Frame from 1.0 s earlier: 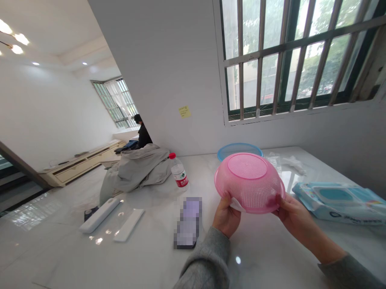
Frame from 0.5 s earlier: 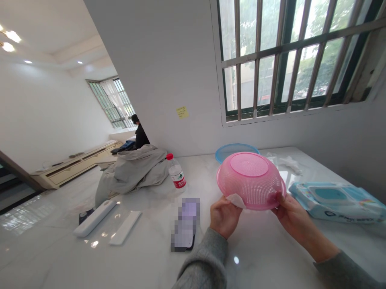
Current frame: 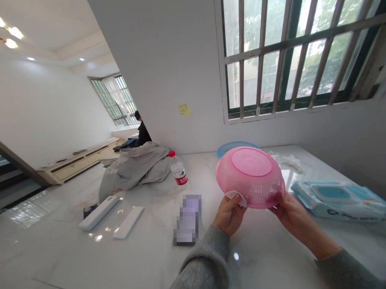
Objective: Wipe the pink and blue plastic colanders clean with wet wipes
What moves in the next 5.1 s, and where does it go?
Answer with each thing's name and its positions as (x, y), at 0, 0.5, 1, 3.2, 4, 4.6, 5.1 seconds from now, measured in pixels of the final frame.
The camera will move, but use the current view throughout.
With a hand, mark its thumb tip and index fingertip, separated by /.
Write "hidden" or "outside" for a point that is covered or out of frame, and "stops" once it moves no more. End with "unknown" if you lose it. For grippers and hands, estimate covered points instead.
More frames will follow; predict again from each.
pink plastic colander: (250, 177) (245, 181) (247, 179) (267, 212) (243, 178) (251, 186) (259, 196)
white wet wipe: (236, 197) (229, 199) (235, 202) (221, 206) (235, 205) (226, 203) (221, 203)
left hand: (240, 196)/(238, 191) (232, 192)/(240, 185) (241, 199)/(247, 192) (224, 189)/(232, 189) (233, 193)/(240, 188) (222, 187)/(231, 183) (217, 184)/(235, 183)
right hand: (276, 190)/(268, 186) (268, 193)/(262, 192) (273, 192)/(266, 187) (293, 183)/(284, 186) (266, 196)/(260, 193) (282, 192)/(276, 181) (291, 189)/(281, 182)

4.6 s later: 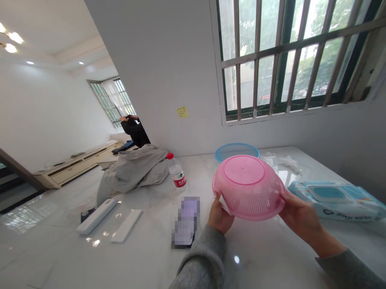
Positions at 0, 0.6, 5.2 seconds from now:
pink plastic colander: (249, 186) (256, 197) (243, 182)
right hand: (279, 192)/(273, 181) (287, 189)/(278, 182) unknown

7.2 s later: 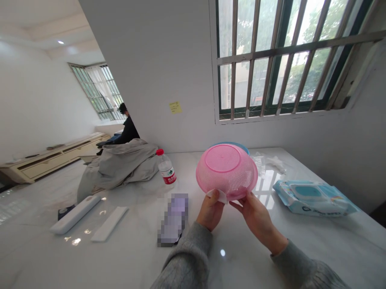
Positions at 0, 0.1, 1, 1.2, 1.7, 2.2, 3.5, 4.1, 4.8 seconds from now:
pink plastic colander: (226, 172) (226, 171) (239, 187) (240, 192) (240, 191) (235, 182) (239, 182) (243, 177) (242, 177)
white wet wipe: (218, 196) (219, 197) (208, 196) (205, 198) (206, 198) (207, 197) (223, 205) (226, 202) (220, 197)
left hand: (218, 189)/(225, 188) (218, 190)/(225, 188) (208, 182)/(216, 182) (207, 182)/(220, 183) (205, 182)/(218, 184) (203, 184)/(217, 182) (230, 202)/(235, 202) (233, 201)/(234, 191) (219, 190)/(223, 185)
right hand: (246, 190)/(238, 190) (246, 190)/(239, 188) (265, 181)/(263, 181) (265, 180)/(262, 179) (275, 177)/(263, 180) (229, 214)/(232, 200) (231, 210)/(234, 193) (235, 203)/(239, 188) (234, 202)/(235, 193)

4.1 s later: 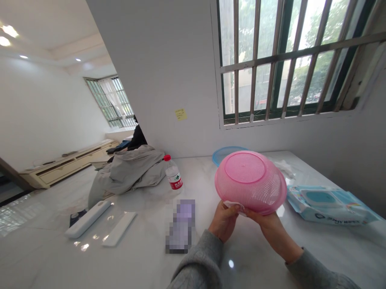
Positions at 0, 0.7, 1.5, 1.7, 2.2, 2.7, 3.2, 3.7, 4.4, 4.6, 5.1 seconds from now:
pink plastic colander: (250, 182) (249, 182) (245, 184) (244, 185) (243, 184) (242, 183) (244, 179) (243, 180) (245, 187) (247, 191) (246, 192)
white wet wipe: (234, 207) (228, 202) (218, 199) (218, 200) (221, 201) (221, 202) (224, 197) (218, 196) (215, 200) (212, 197) (211, 198)
left hand: (241, 206)/(242, 197) (227, 195)/(230, 190) (217, 189)/(219, 185) (217, 189)/(220, 185) (218, 189)/(221, 187) (214, 189)/(226, 185) (228, 196)/(228, 189) (224, 192)/(224, 186) (217, 192)/(221, 187) (217, 190)/(223, 188) (212, 190)/(222, 187)
right hand: (244, 209)/(247, 193) (242, 207)/(243, 199) (259, 200)/(254, 193) (264, 194)/(256, 190) (268, 192)/(259, 191) (264, 193)/(257, 191) (267, 191)/(261, 191) (264, 192)/(258, 192) (272, 188)/(264, 184) (278, 183)/(268, 183) (278, 184)/(272, 184)

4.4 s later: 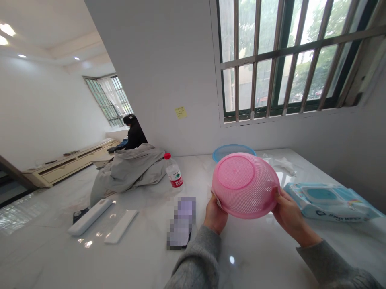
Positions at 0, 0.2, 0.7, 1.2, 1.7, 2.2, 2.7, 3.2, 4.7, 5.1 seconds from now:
pink plastic colander: (245, 185) (248, 188) (246, 190) (240, 180) (249, 191) (255, 199) (250, 196) (251, 196) (248, 193) (253, 195)
right hand: (273, 185)/(264, 182) (279, 180)/(269, 180) (279, 181)/(273, 181) (265, 186)/(265, 180) (276, 182)/(274, 178) (281, 181)/(277, 180) (276, 183)/(272, 181) (277, 183)/(274, 179) (275, 184)/(272, 180) (277, 184)/(275, 181)

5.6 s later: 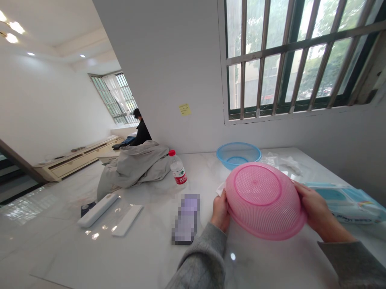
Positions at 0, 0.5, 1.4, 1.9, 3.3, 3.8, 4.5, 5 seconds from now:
pink plastic colander: (265, 200) (266, 205) (250, 192) (254, 194) (250, 190) (268, 213) (253, 196) (265, 210)
white wet wipe: (221, 189) (221, 189) (212, 189) (215, 190) (212, 191) (219, 191) (212, 190) (220, 189)
left hand: (228, 187)/(231, 185) (226, 186)/(232, 186) (217, 184)/(222, 183) (220, 186)/(225, 185) (217, 186)/(223, 185) (226, 187)/(230, 190) (218, 185)/(222, 184) (226, 187)/(230, 189)
right hand: (288, 183)/(285, 179) (284, 185)/(282, 183) (280, 181)/(274, 175) (282, 183)/(280, 176) (279, 183)/(280, 176) (284, 184)/(280, 179) (281, 181)/(279, 174) (282, 185)/(279, 179)

